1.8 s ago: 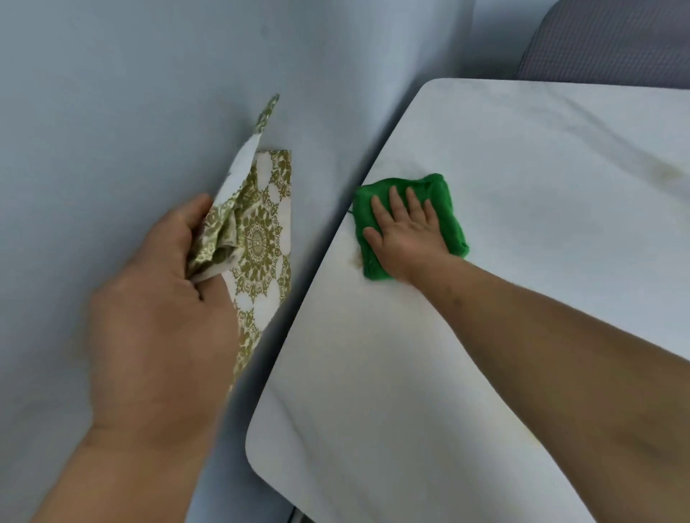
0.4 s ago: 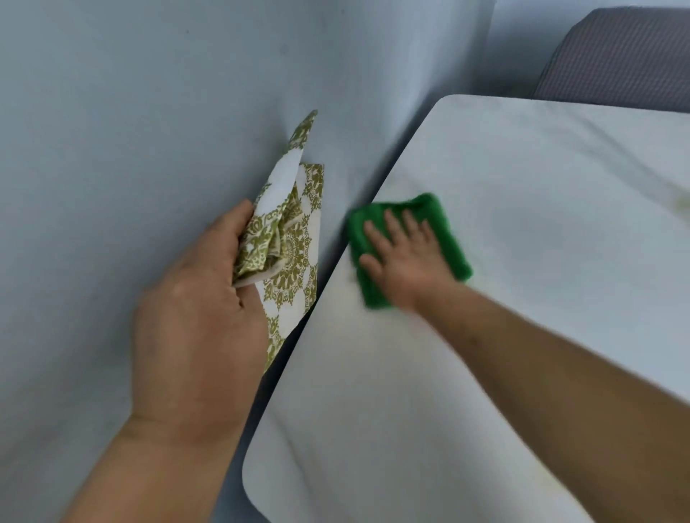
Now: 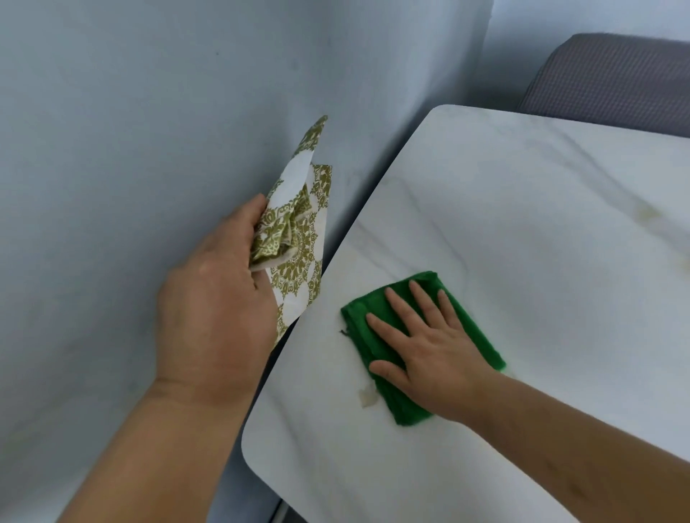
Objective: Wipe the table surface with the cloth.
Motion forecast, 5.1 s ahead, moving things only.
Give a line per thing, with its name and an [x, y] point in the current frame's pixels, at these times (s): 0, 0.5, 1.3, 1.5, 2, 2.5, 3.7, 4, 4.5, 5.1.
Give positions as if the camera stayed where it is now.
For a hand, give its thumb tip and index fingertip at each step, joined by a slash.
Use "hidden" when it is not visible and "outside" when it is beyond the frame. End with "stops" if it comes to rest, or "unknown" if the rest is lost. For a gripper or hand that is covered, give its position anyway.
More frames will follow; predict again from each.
green cleaning cloth: [420, 345] [400, 274] [340, 432] [471, 417] [324, 470] [622, 483] [637, 418] outside outside outside
stack of gold-and-white patterned mats: [292, 237] [263, 263] [240, 294] [249, 307] [220, 370] [335, 380] [369, 320] [345, 376] [339, 388] [339, 388]
left hand: [250, 264]/[262, 198] [218, 289]/[227, 215] [182, 347]/[201, 263] [180, 366]/[199, 289] [133, 477]/[157, 375] [286, 427]/[300, 379] [335, 331]/[329, 310] [402, 400]/[376, 335] outside outside
right hand: [371, 361]/[365, 309] [355, 266]/[363, 234] [294, 457]/[288, 408] [423, 417]/[415, 364] outside/[257, 451] [556, 465]/[558, 395] [580, 389]/[590, 343] outside/[484, 490] outside/[545, 481] outside/[533, 448]

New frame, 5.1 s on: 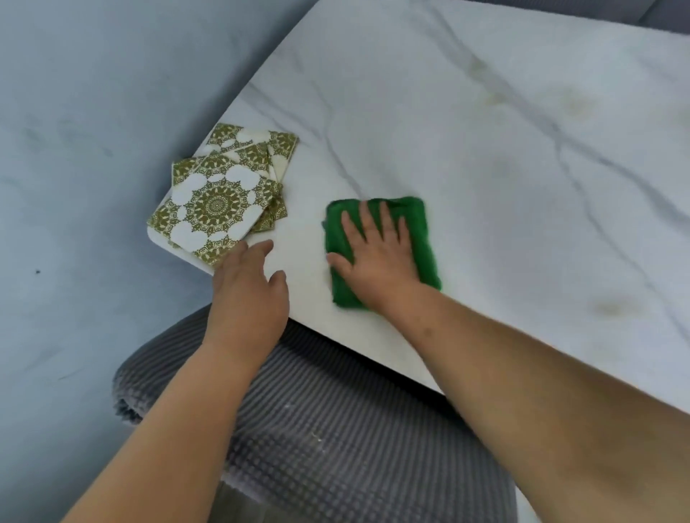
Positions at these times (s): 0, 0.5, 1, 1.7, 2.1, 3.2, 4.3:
green cleaning cloth: [379, 252] [546, 361] [570, 268] [529, 132] [481, 223] [592, 358] outside
left hand: [276, 267]/[267, 235] [354, 253]/[347, 225] [385, 241]/[351, 217] [384, 243]/[352, 218] [386, 240]/[354, 216] [396, 244]/[357, 218] [582, 319]/[544, 282]
right hand: [332, 253]/[348, 210] [496, 373]/[496, 314] [527, 270]/[516, 236] [492, 124]/[507, 100] [446, 236]/[432, 207] [539, 364]/[530, 313] outside

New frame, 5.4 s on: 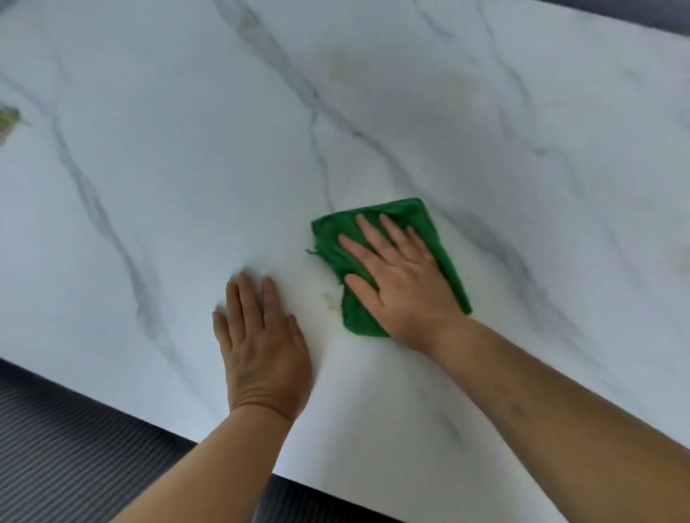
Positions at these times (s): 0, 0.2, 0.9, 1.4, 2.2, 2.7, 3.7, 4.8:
green cleaning cloth: [389, 267] [480, 171] [444, 294] [474, 352] outside outside [500, 232] [479, 235]
left hand: [285, 316]/[259, 277] [287, 315]/[259, 276] [282, 313]/[258, 275] [277, 311]/[260, 274] [545, 402]/[504, 368] [545, 406]/[504, 367] [531, 402]/[470, 383] [531, 405]/[474, 381]
right hand: [348, 276]/[344, 237] [440, 155]/[461, 125] [400, 291]/[412, 242] [415, 351]/[446, 292] outside outside/[685, 428] [485, 267]/[451, 227] [461, 270]/[427, 231]

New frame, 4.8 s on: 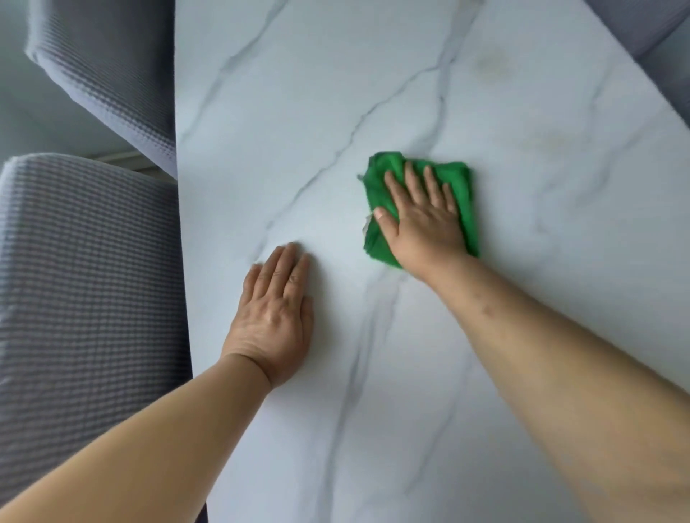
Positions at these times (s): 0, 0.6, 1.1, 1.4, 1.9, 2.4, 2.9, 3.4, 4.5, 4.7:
green cleaning cloth: [420, 211] [348, 340] outside outside outside [642, 430] [517, 251] [542, 167] outside [670, 274]
left hand: [304, 295]/[301, 254] [269, 332]/[230, 268] [252, 500]/[217, 430] [344, 507]/[305, 433] [509, 385]/[451, 348] [482, 387]/[450, 343] [491, 386]/[450, 344] [490, 385]/[445, 348] outside/[515, 493] outside
right hand: [380, 207]/[394, 171] [288, 351]/[306, 289] outside outside outside/[689, 414] [632, 488]/[580, 431] [489, 265]/[469, 226] [509, 182]/[498, 147] outside [643, 307]/[610, 256]

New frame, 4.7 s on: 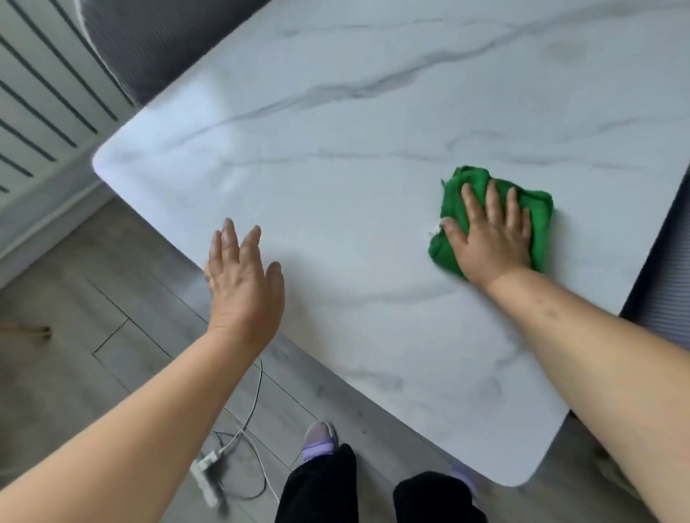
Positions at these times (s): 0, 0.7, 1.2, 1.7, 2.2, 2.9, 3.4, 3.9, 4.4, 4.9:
green cleaning cloth: [493, 225] [516, 414] [568, 295] [544, 302] [508, 278] [489, 277] [381, 226] [500, 408] [600, 255] [676, 137]
left hand: [269, 259]/[252, 222] [394, 329]/[358, 300] [387, 328]/[345, 310] [391, 331]/[349, 312] [389, 330]/[350, 312] [382, 338]/[350, 316] [370, 353]/[331, 334] [367, 457]/[333, 444] [517, 269]/[484, 268] [534, 202]/[503, 208]
right hand: [445, 218]/[468, 186] [525, 498]/[462, 428] [543, 327]/[506, 266] [516, 324]/[493, 285] [502, 316]/[456, 289] [484, 310]/[441, 293] [357, 256]/[328, 224] [544, 497]/[455, 457] [633, 305]/[581, 280] outside/[638, 141]

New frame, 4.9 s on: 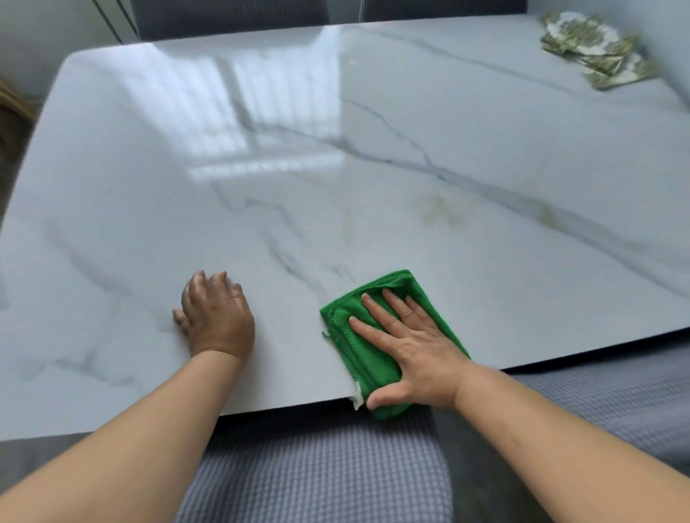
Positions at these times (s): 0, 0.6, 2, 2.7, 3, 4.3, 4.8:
green cleaning cloth: [392, 343] [308, 235] [338, 296] [354, 336] [441, 330] [489, 134] [584, 189]
left hand: [231, 286]/[220, 275] [231, 303]/[217, 279] [228, 301]/[214, 276] [229, 296]/[215, 271] [239, 295]/[215, 259] [416, 242]/[381, 222] [408, 246]/[379, 224]
right hand: [366, 402]/[351, 314] [271, 241]/[273, 208] [314, 331]/[291, 294] [336, 395]/[304, 333] [443, 392]/[397, 335] [462, 135]/[458, 112] [554, 194]/[543, 166]

